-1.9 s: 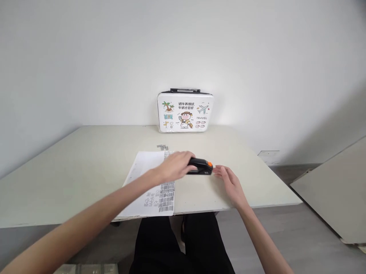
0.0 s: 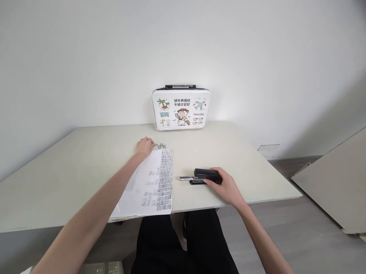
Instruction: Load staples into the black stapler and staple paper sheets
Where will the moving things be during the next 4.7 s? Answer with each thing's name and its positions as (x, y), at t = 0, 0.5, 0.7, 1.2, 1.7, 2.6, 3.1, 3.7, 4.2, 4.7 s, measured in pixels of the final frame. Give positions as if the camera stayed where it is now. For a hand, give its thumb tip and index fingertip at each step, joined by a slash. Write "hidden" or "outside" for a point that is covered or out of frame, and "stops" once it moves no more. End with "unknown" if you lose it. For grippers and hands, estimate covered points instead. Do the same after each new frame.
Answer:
printed white paper sheets: (146, 182) (146, 182) (146, 182) (146, 182) (146, 182) (146, 182) (147, 183) (154, 183) (164, 177) (167, 174)
silver staple strip: (156, 145) (181, 169) (185, 176) (188, 179) (186, 180) hidden hidden hidden hidden hidden
left hand: (157, 143)/(155, 146) (180, 167)/(182, 167) (184, 175)/(186, 177) (186, 177)/(185, 178) (187, 183)/(185, 180) (199, 188)/(193, 182) (161, 200)/(167, 187) (164, 211)/(174, 194) (181, 206)/(186, 189) (193, 196)/(194, 183)

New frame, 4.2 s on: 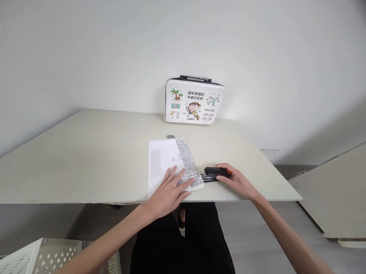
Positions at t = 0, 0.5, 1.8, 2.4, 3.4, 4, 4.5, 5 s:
black stapler with orange button: (216, 174) (217, 176) (215, 175) (213, 176) (211, 177) (211, 177) (222, 177) (233, 176)
printed white paper sheets: (172, 166) (175, 163) (187, 161) (186, 161) (185, 162) (185, 161) (185, 162) (191, 161)
left hand: (189, 194)/(194, 180) (201, 187)/(202, 175) (208, 188)/(205, 170) (210, 186)/(206, 167) (210, 185)/(207, 166) (210, 185)/(207, 165) (210, 185)/(204, 164) (208, 189)/(204, 165)
right hand: (218, 176)/(215, 170) (219, 177)/(217, 172) (207, 155)/(203, 159) (205, 159)/(200, 162) (204, 162)/(198, 163) (204, 163)/(198, 160) (202, 161)/(199, 159) (237, 158)/(234, 174)

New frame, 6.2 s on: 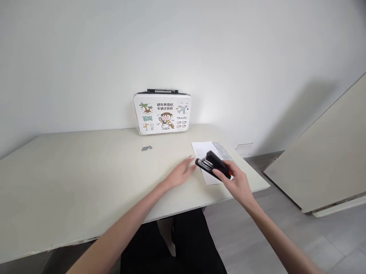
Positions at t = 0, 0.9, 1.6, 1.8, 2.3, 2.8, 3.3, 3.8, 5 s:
black stapler with orange button: (214, 165) (168, 175) (170, 175) (165, 172) (151, 173) (160, 166) (154, 160) (143, 158) (122, 153)
left hand: (195, 166)/(196, 159) (143, 159)/(146, 162) (140, 158)/(146, 162) (137, 158)/(146, 162) (135, 161)/(144, 162) (141, 165)/(143, 158) (132, 163)/(135, 161) (128, 163)/(129, 164) (124, 164)/(132, 160)
right hand: (216, 170)/(218, 165) (181, 168)/(175, 167) (173, 179)/(173, 174) (173, 177)/(168, 172) (158, 175)/(149, 179) (170, 171)/(164, 166) (156, 164)/(159, 161) (144, 163)/(146, 157) (133, 170)/(134, 168)

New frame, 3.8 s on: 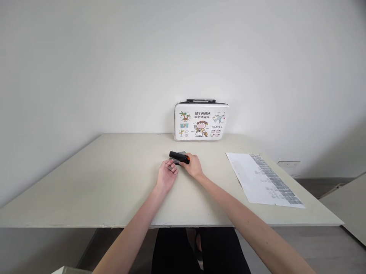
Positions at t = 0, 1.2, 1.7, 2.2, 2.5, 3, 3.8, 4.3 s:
black stapler with orange button: (180, 158) (165, 150) stops
silver staple strip: (170, 167) hidden (184, 158) (260, 156) (278, 167) (284, 168) stops
left hand: (170, 160)/(171, 161) (165, 160)/(172, 157) (163, 159)/(167, 158) (168, 158)/(170, 157) (168, 158)/(170, 157) (169, 157)/(172, 158) (204, 165)/(203, 159) (193, 156)/(190, 151)
right hand: (180, 163)/(182, 157) (173, 167)/(174, 166) (185, 159)/(185, 161) (260, 156)/(260, 158) (280, 167)/(281, 169) (250, 183)/(247, 176) (231, 197)/(226, 187) (232, 197)/(226, 187)

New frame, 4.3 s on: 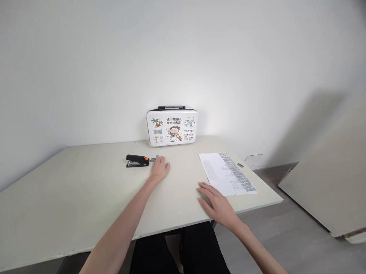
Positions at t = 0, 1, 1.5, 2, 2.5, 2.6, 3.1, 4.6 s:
printed white paper sheets: (226, 173) (210, 182) (134, 221) (132, 210) (134, 206) (134, 206) (135, 203) (135, 203)
left hand: (169, 164)/(167, 159) (169, 178)/(169, 170) (156, 196)/(158, 178) (152, 190)/(151, 175) (125, 183)/(126, 176) (120, 181)/(122, 176) (123, 184)/(123, 177) (137, 161)/(136, 156)
right hand: (201, 199)/(197, 190) (209, 195)/(208, 186) (211, 186)/(208, 184) (214, 178)/(212, 182) (215, 180)/(214, 184) (216, 181)/(214, 185) stops

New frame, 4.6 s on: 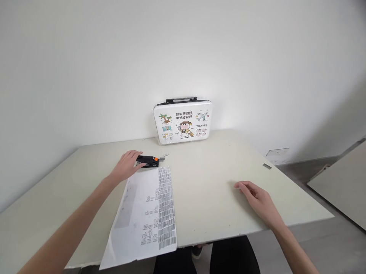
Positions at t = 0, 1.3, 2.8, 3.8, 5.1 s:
black stapler with orange button: (147, 161) (221, 203) (219, 203) stops
silver staple strip: (166, 156) (166, 156) (166, 156) (166, 156) (183, 171)
left hand: (145, 162)/(144, 156) (221, 204)/(218, 200) (213, 213)/(210, 194) (203, 210)/(199, 208) (183, 172)/(187, 169)
right hand: (240, 185)/(237, 190) (232, 186)/(227, 194) (231, 188)/(225, 198) (221, 208)/(220, 201) (221, 207)/(221, 202)

